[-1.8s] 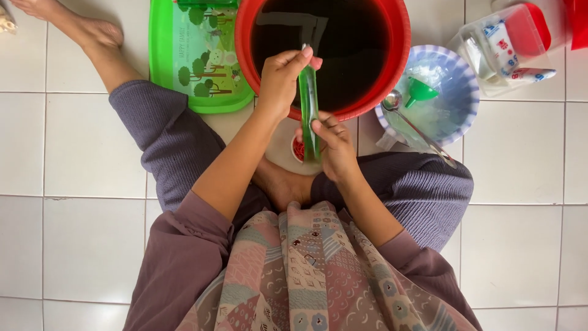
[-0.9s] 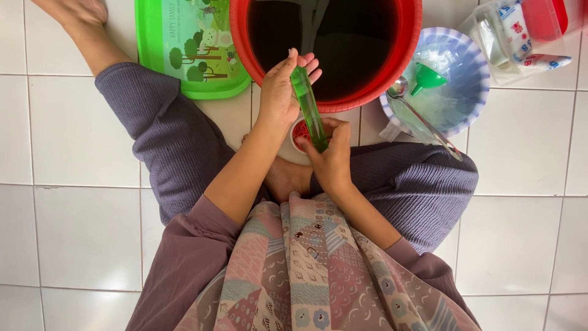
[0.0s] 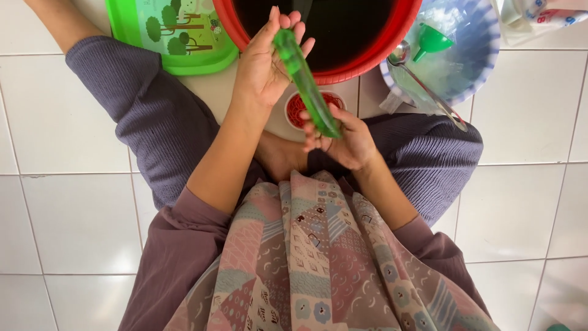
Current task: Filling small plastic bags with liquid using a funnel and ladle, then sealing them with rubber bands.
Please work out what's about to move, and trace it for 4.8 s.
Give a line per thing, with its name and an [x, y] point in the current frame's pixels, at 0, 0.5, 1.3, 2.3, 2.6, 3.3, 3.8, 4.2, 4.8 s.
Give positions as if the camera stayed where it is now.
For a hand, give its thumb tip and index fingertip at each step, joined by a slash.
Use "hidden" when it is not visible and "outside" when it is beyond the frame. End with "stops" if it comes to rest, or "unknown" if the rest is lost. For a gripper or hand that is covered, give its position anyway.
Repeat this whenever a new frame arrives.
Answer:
small plastic bag of green liquid: [306, 85] [272, 112] [284, 147] [513, 11] outside outside [289, 125] [358, 112] [512, 83]
red rubber band: hidden hidden [302, 108] [347, 72] [371, 52] [328, 57] [359, 39] [385, 30] [328, 93]
left hand: [275, 14]/[286, 23] [268, 58]/[279, 68] [289, 91]/[293, 106] [426, 25]/[396, 62] [439, 13]/[403, 53] [369, 16]/[346, 58] [376, 28]/[350, 67] [376, 20]/[354, 59] [391, 62]/[372, 99]
right hand: [331, 103]/[309, 113] [311, 118]/[313, 118] [311, 110]/[307, 104] [337, 68]/[346, 86] [346, 84]/[355, 99] [315, 81]/[335, 89] [378, 34]/[374, 51] [401, 45]/[405, 62] [324, 89]/[327, 111]

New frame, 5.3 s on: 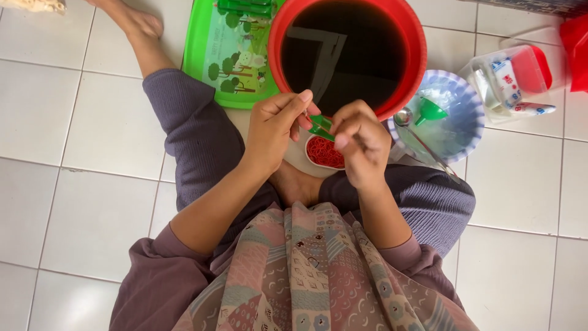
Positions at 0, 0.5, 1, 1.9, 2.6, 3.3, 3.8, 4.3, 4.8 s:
small plastic bag of green liquid: [322, 127] [292, 136] [294, 143] [297, 152] [289, 143] [292, 131] [297, 139] [297, 142] [297, 145]
red rubber band: [317, 121] hidden hidden [295, 138] [292, 132] [290, 127] [298, 137] [297, 138] hidden
left hand: [308, 94]/[317, 109] [286, 112]/[292, 121] [281, 119]/[287, 127] [293, 128]/[298, 135] [287, 120]/[293, 127] [288, 115]/[292, 125] [288, 127]/[290, 135] [296, 130]/[292, 140] [296, 132]/[294, 136]
right hand: [336, 138]/[336, 147] [291, 138]/[288, 124] [283, 135]/[281, 135] [300, 145]/[304, 146] [299, 134]/[299, 137] [290, 145]/[298, 145] [310, 131]/[302, 133] [302, 144]/[297, 138] [305, 139]/[304, 137]

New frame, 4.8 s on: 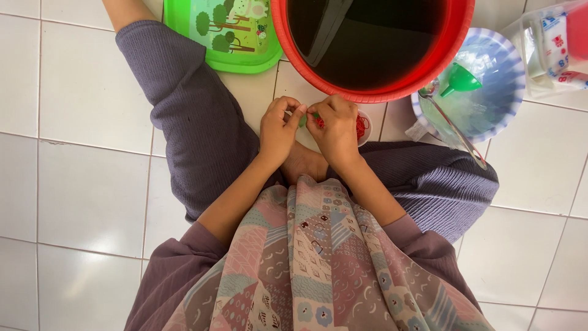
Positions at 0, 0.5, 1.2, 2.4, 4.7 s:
small plastic bag of green liquid: [302, 120] [298, 120] [298, 116] [294, 106] outside
left hand: [302, 106]/[299, 109] [304, 112]/[301, 113] [307, 113]/[303, 116] [295, 95]/[289, 75] outside
right hand: [312, 114]/[311, 112] [313, 113]/[312, 113] [311, 115]/[313, 115] [308, 124]/[320, 96] [292, 122]/[288, 108]

